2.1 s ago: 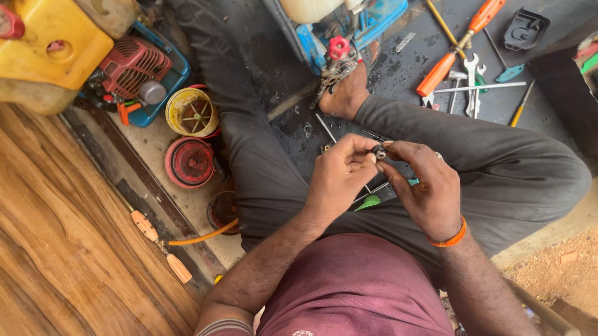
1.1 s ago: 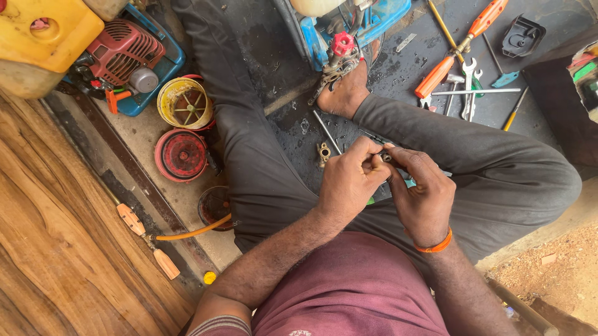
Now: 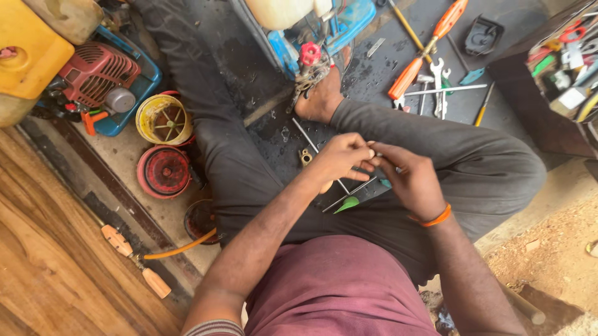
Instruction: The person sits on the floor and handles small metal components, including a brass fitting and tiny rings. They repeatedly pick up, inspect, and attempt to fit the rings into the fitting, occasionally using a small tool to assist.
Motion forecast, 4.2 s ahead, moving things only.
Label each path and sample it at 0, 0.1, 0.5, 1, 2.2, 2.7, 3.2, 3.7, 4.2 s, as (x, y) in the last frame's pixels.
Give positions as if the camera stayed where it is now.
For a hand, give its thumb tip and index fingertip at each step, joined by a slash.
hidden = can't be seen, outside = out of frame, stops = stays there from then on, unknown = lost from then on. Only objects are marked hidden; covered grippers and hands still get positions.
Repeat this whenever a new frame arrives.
small round brass fitting: (376, 154) (388, 150) (423, 138) hidden (370, 154) (363, 164) (357, 172) hidden hidden
small brass washer: hidden hidden hidden hidden (356, 169) (348, 175) (341, 180) hidden hidden
left hand: (368, 154)/(367, 157) (382, 145)/(377, 149) (405, 91)/(409, 79) (361, 118)/(410, 126) (309, 118)/(384, 122) (358, 147)/(377, 139) (341, 137)/(384, 148) (362, 163)/(374, 157) (361, 164)/(374, 159)
right hand: (377, 164)/(375, 148) (392, 151)/(386, 139) (426, 140)/(414, 126) (374, 176)/(373, 152) (383, 167)/(389, 149) (391, 160)/(391, 147) (386, 162)/(389, 150) (380, 173)/(382, 162) (381, 175)/(382, 161)

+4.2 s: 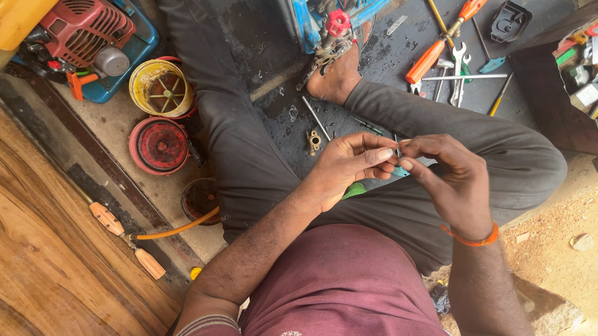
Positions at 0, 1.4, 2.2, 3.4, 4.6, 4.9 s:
left hand: (382, 150)/(395, 147) (387, 158)/(395, 152) (379, 155)/(386, 155) (379, 161)/(382, 164) (375, 156)/(375, 157) (375, 156)/(376, 158)
right hand: (402, 164)/(406, 150) (397, 164)/(407, 156) (398, 171)/(406, 157) (408, 175)/(409, 169) (409, 169)/(413, 164) (404, 169)/(406, 162)

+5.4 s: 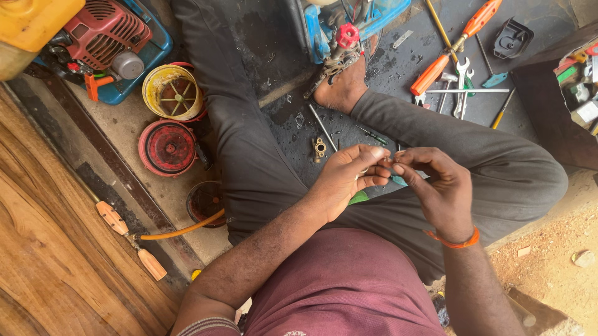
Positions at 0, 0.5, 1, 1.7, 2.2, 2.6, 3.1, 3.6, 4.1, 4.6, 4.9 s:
small round brass fitting: hidden (372, 167) (377, 167) (387, 145) (381, 139) (382, 139) (383, 150) (379, 142) (377, 140) (377, 139) (374, 143)
small brass washer: hidden (356, 176) (362, 177) (359, 172) (356, 168) (387, 163) (411, 153) hidden hidden hidden (368, 162)
left hand: (375, 149)/(388, 157) (358, 144)/(392, 142) (366, 143)/(399, 141) (376, 145)/(397, 138) (371, 139)/(392, 131) (371, 140)/(391, 131) (375, 148)/(392, 141) (369, 143)/(387, 134) stops
right hand: (398, 172)/(403, 161) (383, 179)/(386, 166) (378, 180)/(380, 163) (388, 169)/(398, 147) (367, 182)/(369, 165) (385, 173)/(392, 163) (413, 157)/(412, 150) (356, 185)/(360, 162) (367, 173)/(371, 151) (360, 178)/(355, 163) (381, 171)/(381, 163)

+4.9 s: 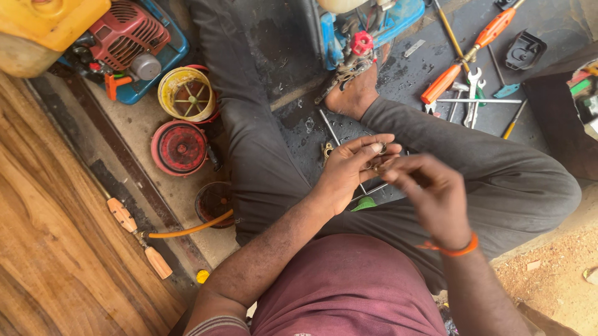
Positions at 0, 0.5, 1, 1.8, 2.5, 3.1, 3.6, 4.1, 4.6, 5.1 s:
small round brass fitting: (382, 147) (389, 161) (390, 157) (378, 148) (387, 158) (394, 164) (388, 144) (393, 165) (380, 152) (369, 140)
thin metal ring: hidden hidden hidden (364, 169) (371, 179) (377, 189) hidden hidden hidden hidden
small brass washer: (376, 166) (378, 174) (384, 174) (376, 169) (387, 159) hidden hidden hidden hidden hidden
left hand: (375, 147)/(390, 138) (382, 158)/(393, 150) (385, 159)/(396, 143) (371, 148)/(385, 150) (377, 156)/(388, 159) (383, 160)/(397, 171) (377, 142)/(398, 146) (385, 164)/(396, 170) (385, 164)/(391, 168) (364, 144)/(370, 144)
right hand: (390, 174)/(390, 167) (400, 165)/(393, 157) (396, 164)/(397, 154) (391, 172)/(397, 161) (388, 171)/(389, 157) (389, 170)/(398, 165) (380, 178)/(376, 164) (397, 169)/(393, 156) (450, 173)/(471, 142) outside

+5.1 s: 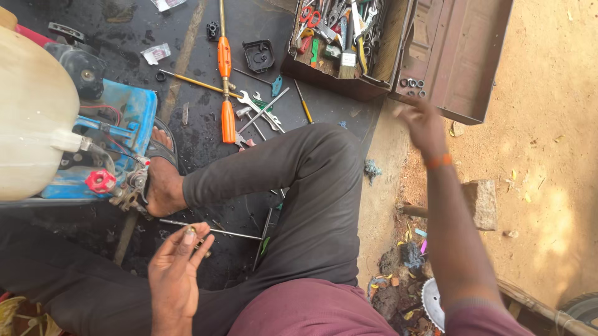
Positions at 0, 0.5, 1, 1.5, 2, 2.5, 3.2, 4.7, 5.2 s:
small round brass fitting: (191, 229) (184, 241) (181, 249) (178, 259) (174, 271) (187, 280) (201, 284) (206, 256) (203, 257)
black rubber seal ring: hidden hidden (268, 187) (170, 273) (174, 267) (188, 278) (202, 282) (208, 255) (204, 256)
left hand: (188, 237)/(196, 228) (182, 247)/(190, 239) (203, 235)/(212, 224) (186, 260)/(198, 251) (195, 264)/(196, 248) (197, 276)/(192, 260) (221, 279)/(216, 268) (208, 255)/(224, 239) (217, 250)/(211, 245)
right hand: (399, 117)/(406, 106) (415, 87)/(422, 83) (287, 176)/(271, 170) (188, 262)/(173, 258) (198, 259)/(187, 251) (221, 256)/(222, 249) (231, 270)/(220, 261) (220, 262)/(210, 245) (221, 256)/(209, 240)

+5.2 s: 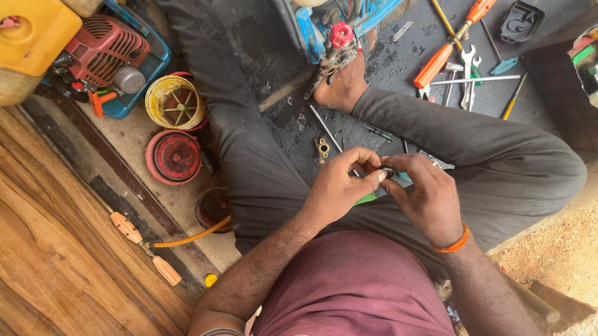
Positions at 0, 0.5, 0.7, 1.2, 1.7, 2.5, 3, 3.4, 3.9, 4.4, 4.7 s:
small round brass fitting: (387, 172) (385, 168) (384, 171) (374, 167) (358, 162) (346, 151) (341, 146) hidden hidden hidden (368, 163)
black rubber seal ring: (389, 172) (386, 168) (385, 171) (376, 167) (362, 162) (347, 150) (341, 146) hidden hidden hidden (368, 163)
left hand: (382, 175)/(378, 166) (373, 162)/(382, 163) (373, 164)/(394, 167) (362, 160)/(382, 166) (349, 153)/(362, 160) (293, 139)/(310, 144) (300, 125)/(307, 124) (321, 132)/(325, 134) (314, 139)/(317, 138) (360, 171)/(356, 147) (366, 173)/(364, 153)
right hand: (381, 182)/(391, 162) (377, 181)/(389, 161) (372, 184)/(387, 163) (371, 180)/(379, 158) (365, 176)/(363, 156) (350, 144)/(358, 138) (398, 126)/(404, 121) (361, 135)/(362, 125) (352, 145)/(357, 137) (372, 157)/(363, 153) (380, 164)/(371, 154)

